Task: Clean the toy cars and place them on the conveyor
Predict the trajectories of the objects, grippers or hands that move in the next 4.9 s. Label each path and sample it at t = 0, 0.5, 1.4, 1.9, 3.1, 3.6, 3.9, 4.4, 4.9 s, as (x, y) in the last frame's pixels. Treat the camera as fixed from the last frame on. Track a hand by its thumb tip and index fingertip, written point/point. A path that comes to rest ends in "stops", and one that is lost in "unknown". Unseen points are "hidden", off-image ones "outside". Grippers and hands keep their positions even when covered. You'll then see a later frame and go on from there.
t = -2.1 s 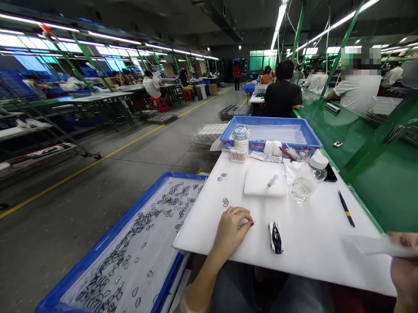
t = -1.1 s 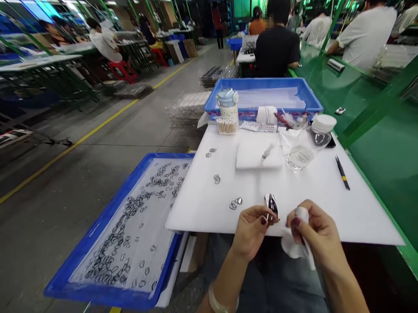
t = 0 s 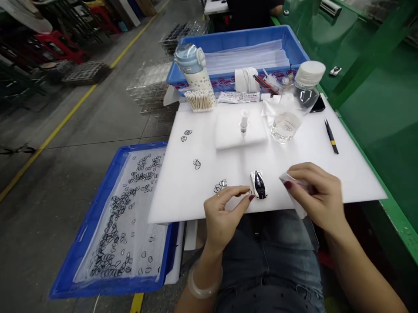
black and white toy car: (259, 184) (261, 183) (260, 183) (262, 187) (262, 187) (263, 188) (263, 188) (265, 193) (263, 194)
white wiping cloth: (294, 193) (281, 192) (278, 191) (286, 197) (285, 195) (287, 198) (285, 197) (286, 202) (281, 208)
small black-rimmed oval part: (251, 192) (263, 188) hidden hidden hidden hidden hidden hidden hidden
left hand: (254, 196)/(253, 190) (262, 191)/(262, 184) (257, 189)/(259, 178) (266, 194)/(259, 176) (258, 190)/(259, 177) (259, 191)/(259, 177) (259, 190)/(260, 177) (265, 199)/(262, 181) (263, 197)/(264, 183)
right hand: (284, 183)/(282, 185) (269, 184)/(268, 186) (269, 182)/(270, 184) (272, 185)/(271, 187) (269, 189)/(270, 188) (270, 183)/(270, 187) (269, 184)/(273, 189) (286, 195)/(280, 191) (278, 182)/(272, 177)

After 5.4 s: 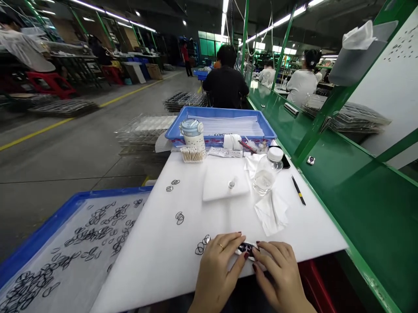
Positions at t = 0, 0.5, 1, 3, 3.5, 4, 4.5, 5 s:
black and white toy car: (248, 250) (241, 254) (244, 254) outside outside outside outside hidden
black and white toy car: (311, 161) (311, 161) (311, 161) (321, 176) (278, 220) (265, 237) (250, 258) (250, 250)
clear plastic syringe: (232, 184) (232, 184) (232, 184) (232, 184) (232, 184) (232, 184) (231, 183) (282, 233)
right hand: (261, 264)/(251, 255) (249, 259)/(239, 242) (260, 265)/(252, 253) (321, 177)/(328, 176) (287, 230)/(276, 211) (233, 204)/(240, 179) (226, 190)/(226, 193) (307, 220)/(282, 250)

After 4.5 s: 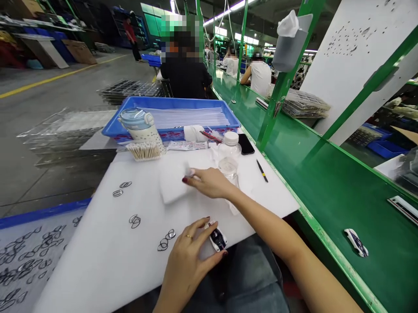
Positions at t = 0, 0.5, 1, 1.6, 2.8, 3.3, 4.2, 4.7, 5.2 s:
black and white toy car: (216, 237) (214, 230) (214, 230) (214, 231) (210, 225) stops
white wiping cloth: (234, 205) (234, 205) (234, 205) (234, 205) (234, 205) (249, 190) (238, 212) (193, 245) (209, 240)
clear plastic syringe: (188, 172) (228, 203) (227, 205) (231, 208) (179, 171) stops
small black-rimmed oval part: hidden hidden hidden hidden hidden (164, 240) (200, 240) (182, 249) (197, 243)
left hand: (217, 247)/(216, 225) (218, 235)/(216, 223) (218, 236)/(215, 224) (218, 236)/(216, 223) (172, 205)/(175, 194) (168, 235)/(175, 234) (198, 239)/(200, 236) (184, 246)/(191, 241) (189, 244)/(194, 241)
right hand: (183, 180)/(186, 184) (246, 186)/(233, 218) (242, 190)/(231, 219) (243, 193)/(232, 220) (244, 173)/(246, 176) (260, 173)/(262, 178) (232, 210)/(240, 212) (200, 247)/(192, 248) (207, 245)/(200, 247)

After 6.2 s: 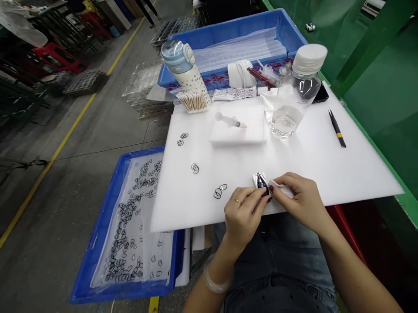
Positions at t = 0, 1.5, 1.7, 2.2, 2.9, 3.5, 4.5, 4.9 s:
black and white toy car: (263, 185) (264, 187) (265, 192) (266, 192) stops
white wiping cloth: (282, 189) (284, 186) (284, 186) (283, 188) (283, 197) (294, 173) (331, 150) (331, 150)
left hand: (266, 194)/(269, 187) (260, 195)/(263, 180) (267, 201)/(261, 180) (261, 193)/(259, 179) (263, 197)/(264, 185) (263, 193)/(264, 182) (257, 195)/(264, 182) (255, 195)/(255, 176)
right hand: (273, 185)/(269, 188) (275, 184)/(272, 187) (276, 185)/(274, 187) (274, 188)/(273, 187) (283, 201)/(276, 196) (287, 177)/(286, 166) (272, 200)/(262, 186) (276, 194)/(263, 177)

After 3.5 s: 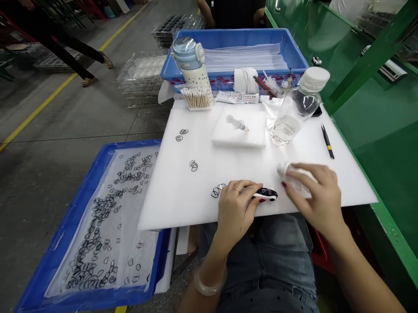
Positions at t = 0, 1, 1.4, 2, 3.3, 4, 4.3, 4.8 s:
white wiping cloth: (292, 177) (311, 161) stops
left hand: (259, 194)/(261, 184) (254, 196)/(262, 183) (252, 196)/(254, 177) (258, 199)/(262, 192) (224, 149)/(214, 118) stops
right hand: (284, 180)/(283, 170) (268, 201)/(261, 188) (272, 196)/(262, 179) (352, 192)/(349, 185) (275, 146)/(274, 143) (284, 124)/(286, 119) (307, 111)/(312, 106) (281, 134)/(280, 132)

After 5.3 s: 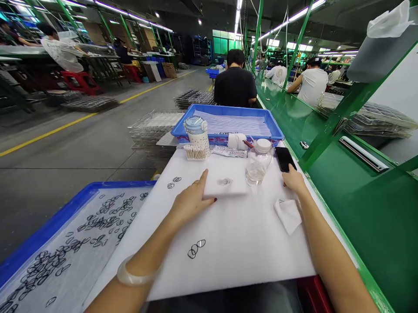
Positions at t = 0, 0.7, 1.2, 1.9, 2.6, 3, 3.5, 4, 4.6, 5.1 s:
black tweezers with yellow band: (301, 195) (301, 195) (301, 195) (301, 195) (301, 195) (301, 195) (301, 195) (301, 195) (279, 185) (280, 185)
left hand: (213, 197)/(205, 170) (213, 198)/(204, 172) (210, 198)/(201, 195) (208, 199)/(198, 200) (210, 198)/(193, 202) (210, 197)/(194, 201) (209, 198)/(195, 202) stops
right hand: (285, 175)/(291, 165) (266, 192)/(262, 184) (265, 191)/(262, 184) (265, 191)/(262, 184) (265, 191)/(264, 188) (253, 204)/(247, 201) (282, 183)/(278, 178) (298, 175)/(297, 167) (279, 185)/(281, 185) (279, 186)/(281, 186)

